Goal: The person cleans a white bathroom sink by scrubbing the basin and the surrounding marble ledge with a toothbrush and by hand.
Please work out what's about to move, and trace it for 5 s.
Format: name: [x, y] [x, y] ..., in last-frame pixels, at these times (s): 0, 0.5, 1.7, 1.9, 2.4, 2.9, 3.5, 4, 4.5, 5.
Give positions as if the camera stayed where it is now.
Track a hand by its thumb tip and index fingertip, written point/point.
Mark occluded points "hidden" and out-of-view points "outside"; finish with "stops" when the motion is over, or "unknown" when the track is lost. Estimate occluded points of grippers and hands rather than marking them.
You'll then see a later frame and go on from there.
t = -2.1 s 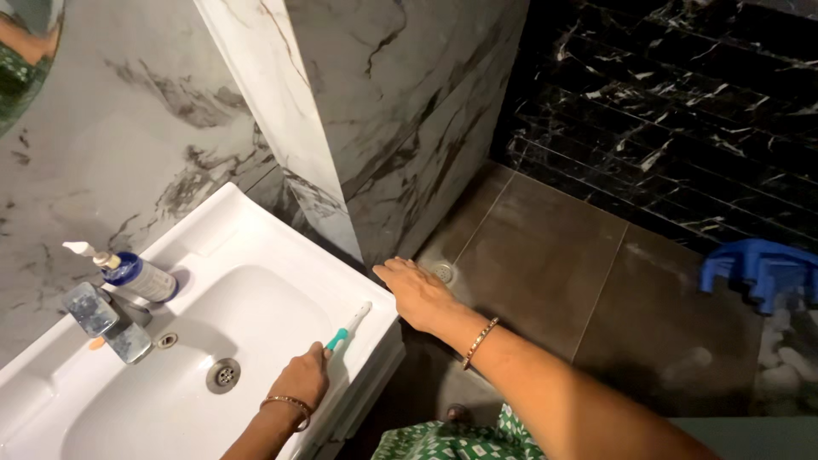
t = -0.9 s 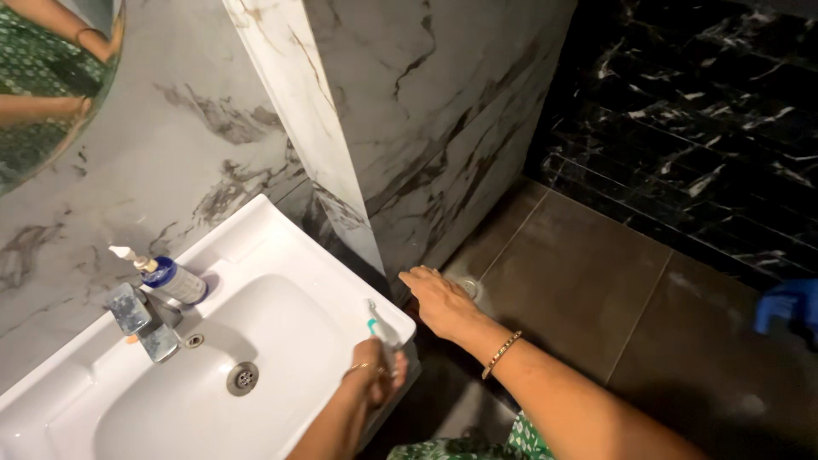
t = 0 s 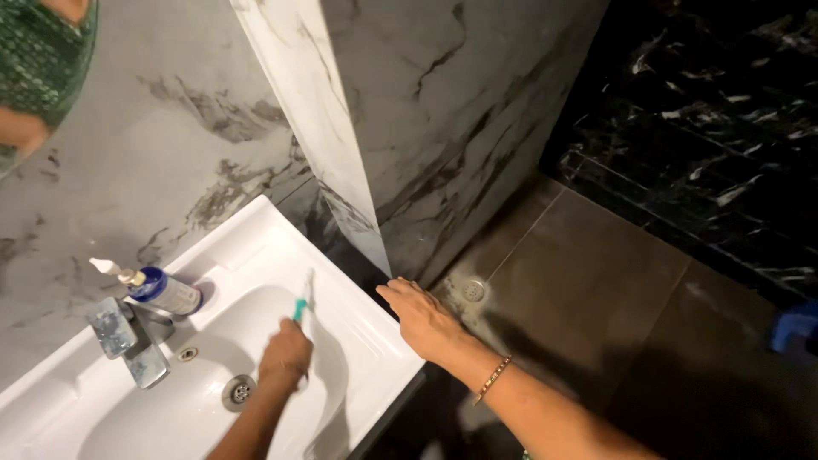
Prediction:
teal and white toothbrush: [300, 308] [335, 333] [299, 289] [324, 348] [259, 290] [310, 340] [245, 313] [260, 298] [287, 289] [241, 299]
left hand: [297, 323]/[293, 332] [328, 351]/[323, 360] [303, 302]/[297, 308] [321, 374]/[318, 381] [268, 314]/[264, 312] [307, 356]/[303, 367] [251, 327]/[253, 337] [258, 315]/[259, 324] [285, 310]/[284, 316] [245, 311]/[246, 321]
right hand: [408, 306]/[384, 284] [376, 306]/[351, 288] [349, 310]/[328, 296] [338, 324]/[313, 298] [334, 326]/[307, 307] [339, 314]/[307, 298] [348, 313]/[318, 296] [347, 313]/[317, 296] [338, 314]/[308, 297] [333, 317]/[305, 301]

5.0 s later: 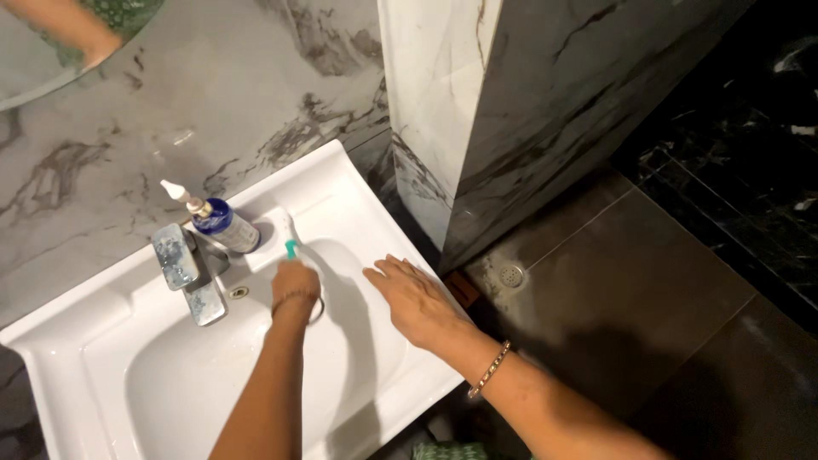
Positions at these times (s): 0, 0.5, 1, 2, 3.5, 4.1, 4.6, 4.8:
teal and white toothbrush: [291, 249] [271, 292] [270, 294] [342, 251] [334, 260] [342, 243] [337, 245] [363, 285]
left hand: [295, 263]/[292, 272] [279, 308]/[278, 313] [281, 308]/[280, 317] [335, 305]/[324, 294] [332, 275]/[331, 280] [340, 252]/[336, 269] [336, 252]/[331, 270] [362, 298]/[355, 315]
right hand: [399, 290]/[370, 268] [400, 293]/[366, 269] [389, 296]/[356, 273] [365, 304]/[346, 281] [428, 287]/[400, 263] [442, 293]/[412, 264] stops

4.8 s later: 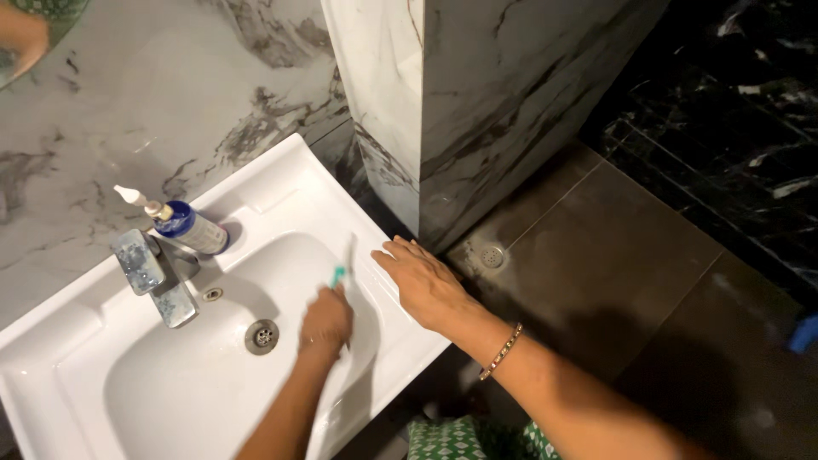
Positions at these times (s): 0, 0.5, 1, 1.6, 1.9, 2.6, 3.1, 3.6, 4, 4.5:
teal and white toothbrush: [337, 276] [315, 252] [321, 272] [344, 322] [315, 265] [372, 344] [362, 320] [356, 300] [361, 304] [346, 297]
left hand: [337, 288]/[333, 307] [318, 263]/[314, 281] [321, 279]/[313, 293] [343, 335]/[329, 348] [321, 269]/[310, 289] [367, 353]/[357, 371] [361, 355]/[359, 352] [354, 321]/[356, 329] [360, 327]/[359, 333] [347, 321]/[343, 321]
right hand: [407, 273]/[378, 250] [407, 276]/[373, 255] [408, 277]/[377, 257] [380, 293]/[353, 270] [392, 295]/[368, 274] [395, 312]/[358, 291] [430, 296]/[406, 276] [441, 290]/[405, 270] [436, 291]/[399, 274] [392, 318]/[369, 297]

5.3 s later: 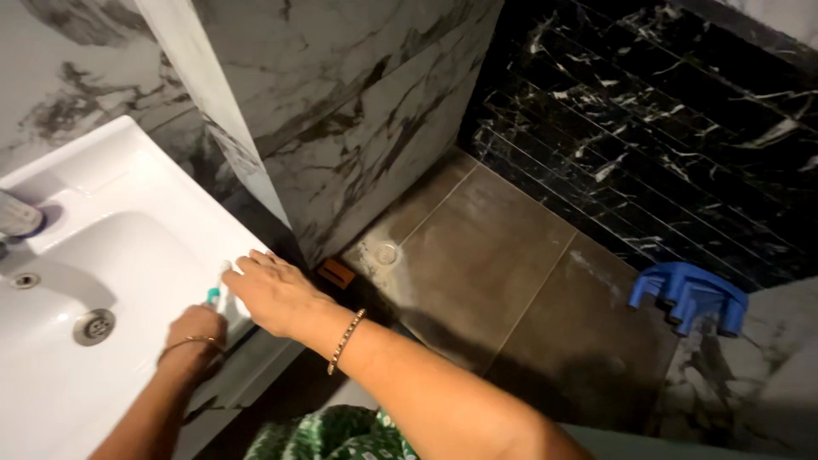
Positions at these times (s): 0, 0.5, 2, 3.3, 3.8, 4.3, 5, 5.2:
teal and white toothbrush: [213, 296] [196, 339] [146, 378] hidden hidden hidden [132, 413] outside
left hand: [209, 309]/[208, 327] [197, 365]/[195, 368] [111, 405]/[106, 407] [151, 386]/[156, 389] outside [53, 437]/[60, 440] [122, 427]/[126, 434] outside
right hand: [250, 294]/[225, 277] [253, 302]/[219, 284] [165, 326]/[133, 314] [99, 379]/[79, 350] [137, 350]/[99, 348] [53, 365]/[14, 368] [11, 390]/outside outside

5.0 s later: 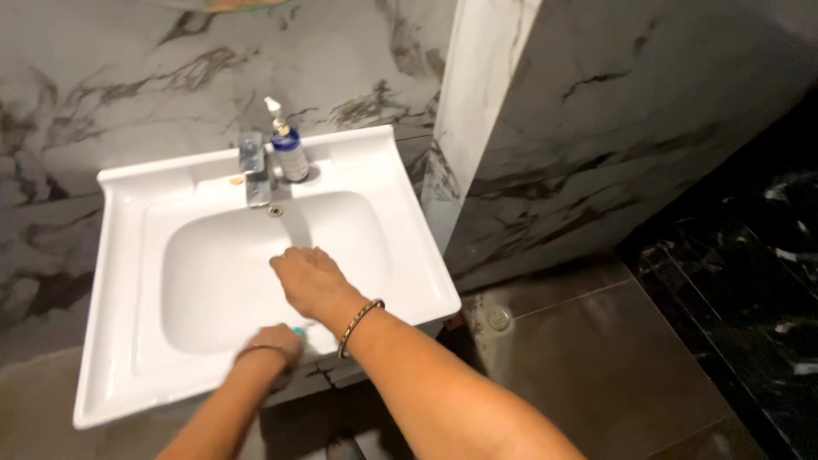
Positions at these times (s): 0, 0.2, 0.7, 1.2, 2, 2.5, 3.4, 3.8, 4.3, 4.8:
teal and white toothbrush: [299, 332] [216, 346] hidden hidden [224, 350] [217, 367] [159, 290] [145, 290] [147, 338] [116, 242]
left hand: [292, 338]/[286, 345] [195, 359]/[194, 367] [284, 327]/[282, 334] [199, 342]/[202, 344] [206, 364]/[205, 365] [200, 378]/[196, 382] [141, 296]/[131, 313] [111, 308]/[100, 308] [108, 344]/[102, 353] [78, 254]/[71, 257]
right hand: [289, 274]/[278, 271] [279, 281]/[269, 280] [273, 300]/[270, 276] [281, 289]/[261, 274] [314, 274]/[290, 259] [295, 286]/[272, 274] [236, 295]/[216, 283] [241, 292]/[223, 284] [211, 292]/[193, 279] [209, 305]/[193, 293]

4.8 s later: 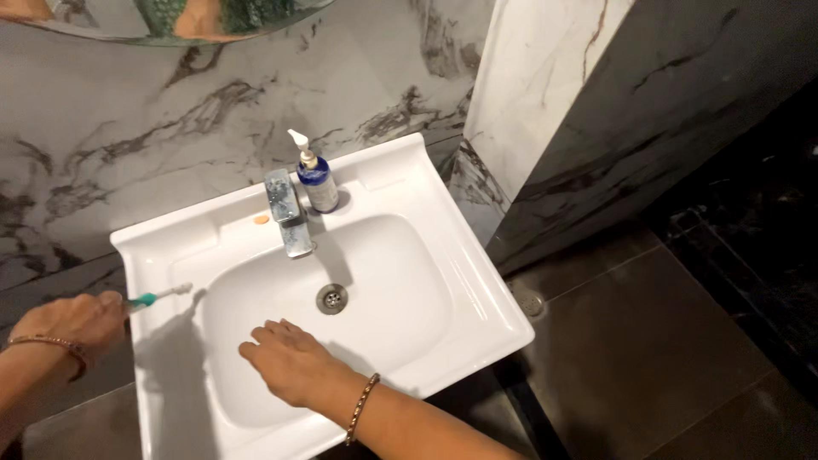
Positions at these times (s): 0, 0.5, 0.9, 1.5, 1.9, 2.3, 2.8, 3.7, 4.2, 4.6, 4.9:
teal and white toothbrush: [144, 300] [179, 308] [201, 347] [199, 402] [186, 316] [182, 362] [187, 344] [197, 312] [201, 338] [191, 379] [172, 348]
left hand: [107, 324]/[99, 327] [155, 311]/[148, 314] [171, 363]/[161, 364] [154, 418]/[157, 419] [155, 342]/[151, 336] [144, 386]/[141, 381] [217, 408]/[219, 411] [178, 328]/[175, 336] [181, 350]/[173, 359] [166, 401]/[156, 408] [141, 363]/[135, 366]
right hand: [271, 365]/[249, 354] [296, 352]/[271, 341] [295, 348]/[275, 338] [307, 346]/[287, 333] [309, 344]/[288, 337] [242, 355]/[219, 345] [204, 348]/[190, 331] [265, 367]/[239, 357] [283, 363]/[257, 350] [300, 356]/[276, 344] [298, 359]/[275, 352]

